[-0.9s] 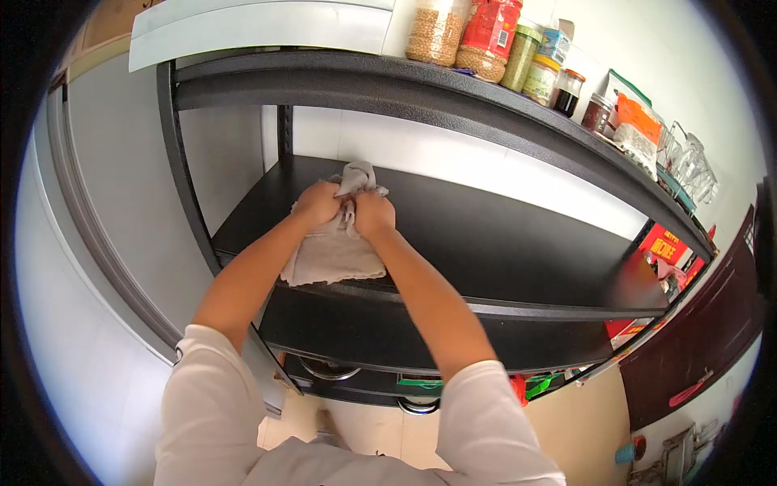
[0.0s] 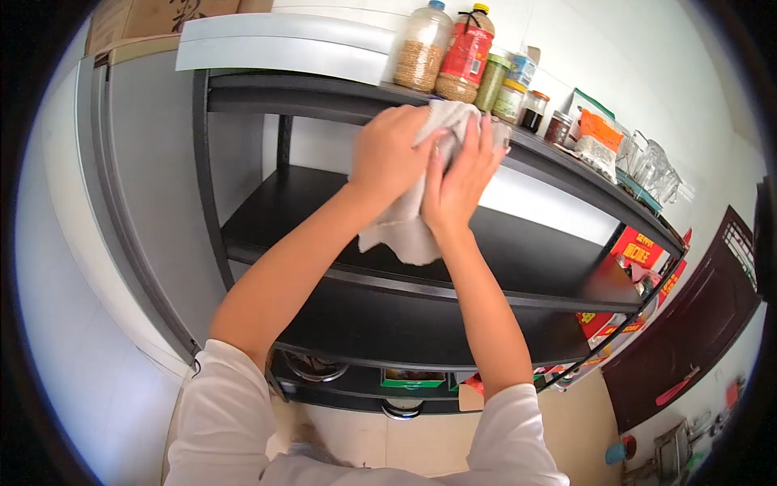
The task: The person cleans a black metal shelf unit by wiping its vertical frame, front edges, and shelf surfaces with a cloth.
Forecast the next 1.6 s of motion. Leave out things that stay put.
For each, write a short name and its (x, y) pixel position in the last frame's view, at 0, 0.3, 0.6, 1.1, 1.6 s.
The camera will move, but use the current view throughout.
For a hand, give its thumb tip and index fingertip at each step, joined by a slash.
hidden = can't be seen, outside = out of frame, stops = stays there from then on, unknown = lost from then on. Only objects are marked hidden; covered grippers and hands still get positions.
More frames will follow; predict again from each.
light gray cloth: (420, 182) (324, 156) (240, 133) (230, 119) (381, 144)
left hand: (440, 131)/(428, 118) (336, 113)/(321, 99) (237, 110)/(226, 103) (235, 139)/(215, 110) (393, 174)/(404, 131)
right hand: (435, 149)/(475, 117) (335, 130)/(373, 97) (251, 123)/(269, 89) (237, 126)/(229, 98) (414, 153)/(412, 125)

